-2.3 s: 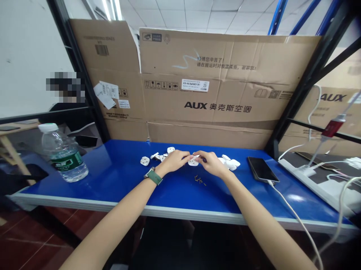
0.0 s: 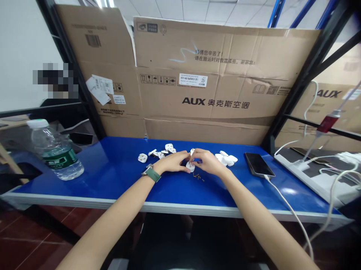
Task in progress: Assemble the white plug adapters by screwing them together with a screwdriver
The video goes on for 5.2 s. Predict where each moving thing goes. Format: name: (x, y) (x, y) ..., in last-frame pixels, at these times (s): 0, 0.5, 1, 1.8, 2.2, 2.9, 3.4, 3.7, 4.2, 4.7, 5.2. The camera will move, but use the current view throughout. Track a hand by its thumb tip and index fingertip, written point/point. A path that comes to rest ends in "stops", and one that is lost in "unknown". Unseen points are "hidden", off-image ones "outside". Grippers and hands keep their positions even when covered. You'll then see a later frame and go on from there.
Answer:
right hand: (193, 163)/(190, 163) (193, 165)/(190, 167) (195, 152)/(192, 151) (197, 150)/(198, 146) (197, 150)/(199, 146) (196, 151)/(201, 147) (197, 149)/(202, 146) (196, 149)/(201, 146) (196, 150)/(201, 146) (197, 152)/(189, 144) (197, 150)/(192, 139)

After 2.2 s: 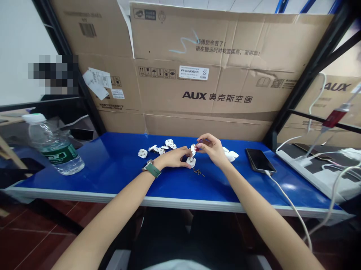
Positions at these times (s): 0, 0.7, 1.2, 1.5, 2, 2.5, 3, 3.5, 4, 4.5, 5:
right hand: (198, 145)/(199, 141) (196, 147)/(201, 142) (197, 145)/(203, 142) (197, 145)/(202, 141) (197, 145)/(201, 141) (197, 148)/(189, 139) (198, 145)/(192, 135) (197, 145)/(191, 138) (196, 145)/(192, 138) (198, 146)/(192, 141) (202, 142)/(196, 141)

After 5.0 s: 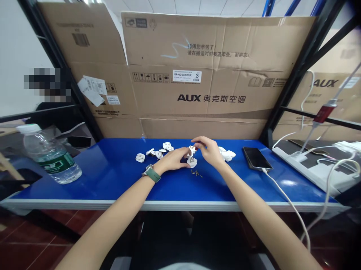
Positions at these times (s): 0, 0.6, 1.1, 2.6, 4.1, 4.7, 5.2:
white plug adapter: (192, 162) (189, 155) (189, 155) (189, 155) (189, 155) hidden hidden
white adapter socket plate: (170, 149) (170, 149) (172, 151) (182, 147) (190, 152) (193, 157) (194, 162)
white adapter cover: hidden hidden hidden (191, 146) (190, 149) (193, 159) (193, 165)
left hand: (191, 167)/(189, 158) (170, 152)/(171, 145) (171, 152)/(172, 150) (185, 151)/(183, 147) (187, 153)/(185, 152) (188, 156)/(185, 157) (191, 165)/(193, 160)
right hand: (197, 144)/(192, 143) (212, 134)/(206, 133) (214, 154)/(210, 151) (193, 150)/(196, 148) (194, 150)/(189, 149) (194, 154)/(191, 155) (196, 157)/(194, 158)

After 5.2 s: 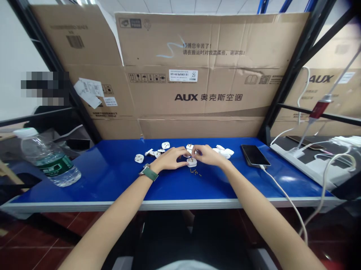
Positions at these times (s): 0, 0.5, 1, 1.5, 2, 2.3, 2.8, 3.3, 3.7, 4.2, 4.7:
small screw: hidden (194, 170) (191, 159) (189, 159) (189, 160) (189, 159) (189, 160) hidden hidden hidden hidden
right hand: (194, 156)/(192, 157) (196, 171)/(194, 171) (195, 159)/(192, 159) (192, 159)/(189, 160) (191, 161)/(189, 161) (191, 161)/(189, 161) (190, 160)/(189, 160) (202, 134)/(204, 141) (199, 137)/(202, 146) (197, 140)/(198, 147) (197, 142)/(198, 146)

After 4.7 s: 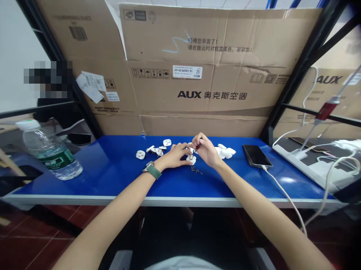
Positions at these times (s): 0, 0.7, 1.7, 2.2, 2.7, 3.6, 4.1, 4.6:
small screwdriver: (193, 151) (194, 150) (193, 149) (192, 149) (192, 148) (194, 148) (199, 140) hidden
left hand: (193, 164)/(192, 158) (193, 164)/(192, 158) (193, 164)/(191, 158) (193, 164)/(191, 158) (193, 164)/(191, 158) (192, 163)/(192, 154) (168, 147)/(170, 139) (167, 145)/(169, 143)
right hand: (200, 139)/(200, 144) (200, 138)/(201, 143) (193, 143)/(190, 137) (189, 144)/(186, 143) (192, 142)/(187, 132) (193, 141)/(188, 139) (202, 133)/(198, 127) (217, 147)/(217, 147)

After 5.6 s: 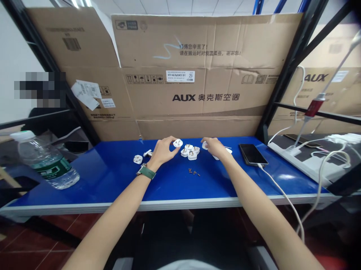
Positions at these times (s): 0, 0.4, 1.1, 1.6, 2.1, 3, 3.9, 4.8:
white adapter socket plate: (178, 143) (179, 144) (185, 148) (186, 149) (185, 149) (185, 149) (186, 150) (183, 160)
white adapter cover: (205, 146) (197, 137) (189, 147) (187, 147) (186, 146) (186, 147) (187, 151) (183, 163)
left hand: (179, 147)/(179, 142) (181, 148)/(181, 141) (187, 152)/(186, 145) (186, 151)/(186, 144) (186, 151)/(186, 145) (185, 149)/(184, 149) (185, 152)/(184, 153) (186, 165)/(188, 159)
right hand: (206, 147)/(202, 143) (199, 138)/(196, 132) (183, 155)/(183, 145) (190, 150)/(183, 144) (187, 150)/(186, 145) (189, 151)/(184, 149) (187, 152)/(189, 152) (192, 165)/(190, 166)

